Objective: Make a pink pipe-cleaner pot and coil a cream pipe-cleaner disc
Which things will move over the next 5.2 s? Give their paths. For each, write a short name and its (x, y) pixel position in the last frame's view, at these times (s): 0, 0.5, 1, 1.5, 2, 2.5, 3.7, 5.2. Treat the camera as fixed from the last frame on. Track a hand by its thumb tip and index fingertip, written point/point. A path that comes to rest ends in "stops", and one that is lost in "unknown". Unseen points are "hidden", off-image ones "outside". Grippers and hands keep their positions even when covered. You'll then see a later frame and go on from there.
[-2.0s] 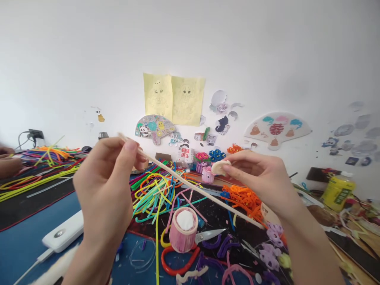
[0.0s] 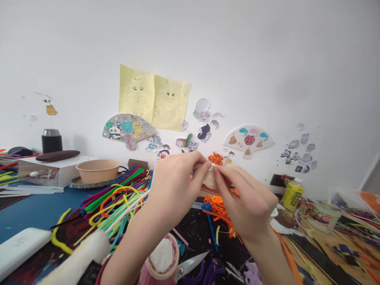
long cream pipe cleaner: (132, 207) (134, 210) (135, 206) (144, 212) (142, 209) (145, 217) (147, 211) (158, 212)
coiled cream pipe-cleaner disc: (210, 177) (216, 175) (216, 176) (218, 176) stops
left hand: (209, 164)/(207, 171) (209, 164)/(209, 171) (210, 165)/(209, 172) (213, 166)/(213, 171) (214, 166)/(213, 174) (216, 167)/(216, 173) (216, 167)/(217, 171) (218, 166)/(218, 171)
right hand: (218, 172)/(211, 172) (224, 167)/(215, 167) (224, 170)/(215, 171) (226, 168)/(219, 171) (225, 168)/(222, 167) (227, 168)/(221, 170) (227, 168)/(218, 163) (228, 165)/(222, 164)

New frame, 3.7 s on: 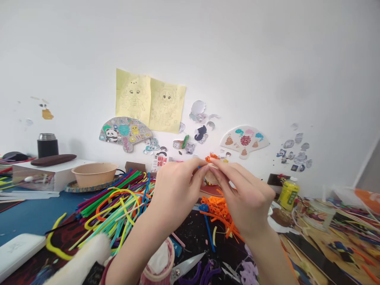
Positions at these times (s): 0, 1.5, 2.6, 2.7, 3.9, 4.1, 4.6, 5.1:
long cream pipe cleaner: (140, 212) (151, 213) (150, 214) (154, 215) (196, 220) (205, 198) (165, 220) (142, 199)
coiled cream pipe-cleaner disc: (211, 177) (212, 175) (212, 176) (212, 174) (216, 175) (216, 175) (238, 175) (223, 193)
left hand: (208, 167)/(210, 172) (209, 167)/(211, 172) (208, 168)/(209, 173) (206, 166)/(208, 172) (215, 169)/(216, 178) (212, 172)/(212, 179) (201, 160)/(200, 170) (201, 166)/(201, 173)
right hand: (217, 168)/(209, 164) (219, 165)/(213, 164) (218, 166)/(212, 164) (217, 165)/(214, 159) (225, 163)/(220, 162) (225, 163)/(222, 161) (238, 157)/(233, 156) (211, 167)/(213, 172)

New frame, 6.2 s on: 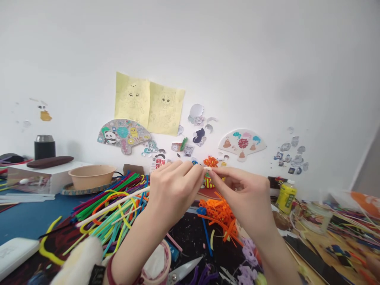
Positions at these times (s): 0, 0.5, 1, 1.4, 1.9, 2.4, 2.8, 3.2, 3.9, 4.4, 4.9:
long cream pipe cleaner: (137, 193) (137, 193) (139, 197) (139, 197) (140, 194) (142, 205) (143, 206) (143, 208) (146, 200) (148, 204) (146, 200)
coiled cream pipe-cleaner disc: hidden hidden hidden hidden (241, 206) (234, 202) (235, 202) (233, 203) hidden hidden hidden
left hand: (204, 170)/(198, 177) (203, 169)/(199, 174) (205, 171)/(201, 177) (204, 171)/(201, 176) (204, 170)/(203, 172) (205, 169)/(202, 174) (203, 167)/(200, 173) (202, 167)/(199, 172) (209, 173)/(206, 174) (206, 173)/(206, 176) (203, 173)/(203, 175)
right hand: (212, 173)/(207, 174) (212, 170)/(211, 168) (214, 172)/(209, 172) (213, 171)/(210, 172) (218, 169)/(215, 181) (213, 170)/(210, 174) (213, 169)/(211, 175) (213, 171)/(210, 175) (218, 171)/(217, 172) (217, 172)/(216, 180) (214, 171)/(217, 180)

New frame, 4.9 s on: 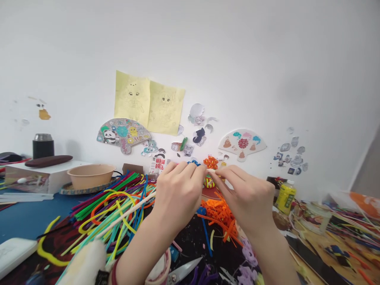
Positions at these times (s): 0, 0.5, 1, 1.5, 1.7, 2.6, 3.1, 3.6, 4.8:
long cream pipe cleaner: (145, 200) (145, 202) (147, 197) (148, 206) (148, 205) (146, 205) (145, 203) (147, 202) (144, 208)
right hand: (214, 171)/(217, 180) (212, 172)/(218, 183) (212, 171)/(221, 188) (211, 171)/(223, 183) (216, 167)/(223, 172) (211, 171)/(212, 173) (211, 174)/(211, 183) (210, 173)/(212, 183) (213, 174)/(212, 174)

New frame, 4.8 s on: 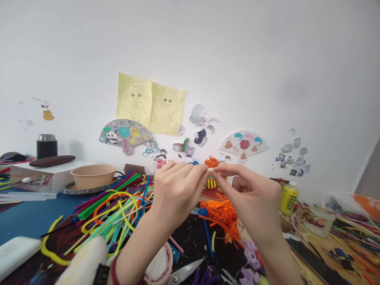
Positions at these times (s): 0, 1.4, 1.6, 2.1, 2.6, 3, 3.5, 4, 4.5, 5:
long cream pipe cleaner: (147, 208) (195, 224) (197, 224) (213, 174) (148, 191) (152, 183) (151, 187) (148, 190) (151, 181) (195, 164)
coiled cream pipe-cleaner disc: hidden hidden hidden hidden hidden (245, 214) (237, 210) (236, 208) (239, 206) (259, 196)
left hand: (208, 173)/(205, 175) (211, 175)/(212, 175) (217, 179)/(217, 178) (209, 174)/(213, 179) (210, 177)/(211, 179) (212, 178)/(216, 180) (214, 175)/(215, 178) (213, 172)/(212, 175) (201, 168)/(201, 174) (170, 168)/(166, 178)
right hand: (216, 175)/(214, 174) (223, 170)/(224, 164) (226, 167)/(228, 162) (216, 178)/(217, 181) (216, 178)/(214, 185) (220, 180)/(219, 193) (221, 177)/(222, 187) (220, 180)/(219, 185) (226, 176)/(223, 182) (248, 159)/(245, 159)

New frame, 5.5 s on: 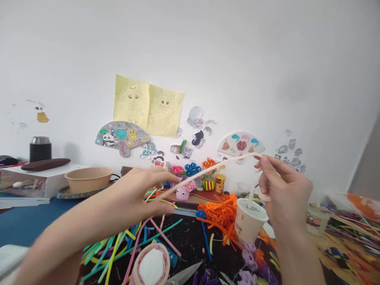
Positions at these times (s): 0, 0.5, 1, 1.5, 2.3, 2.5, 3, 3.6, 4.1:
long cream pipe cleaner: (193, 177) (199, 228) (227, 233) (227, 235) (217, 224) (222, 219) (218, 224) (219, 216) (216, 219)
coiled cream pipe-cleaner disc: (265, 196) (239, 208) (231, 193) (229, 187) (215, 170) (211, 171) stops
left hand: (169, 205)/(181, 181) (216, 180)/(213, 193) (231, 186)/(222, 195) (237, 186)/(221, 193) (206, 163)/(200, 179) (207, 167)/(204, 179) (203, 167)/(199, 187) (203, 170)/(200, 190) (204, 170)/(201, 188)
right hand: (260, 156)/(257, 157) (221, 167)/(215, 168) (247, 161)/(241, 162) (252, 159)/(242, 158) (218, 170)/(222, 167) (214, 172)/(216, 169) (214, 172)/(216, 170) (213, 170)/(217, 169) (217, 167)/(217, 164)

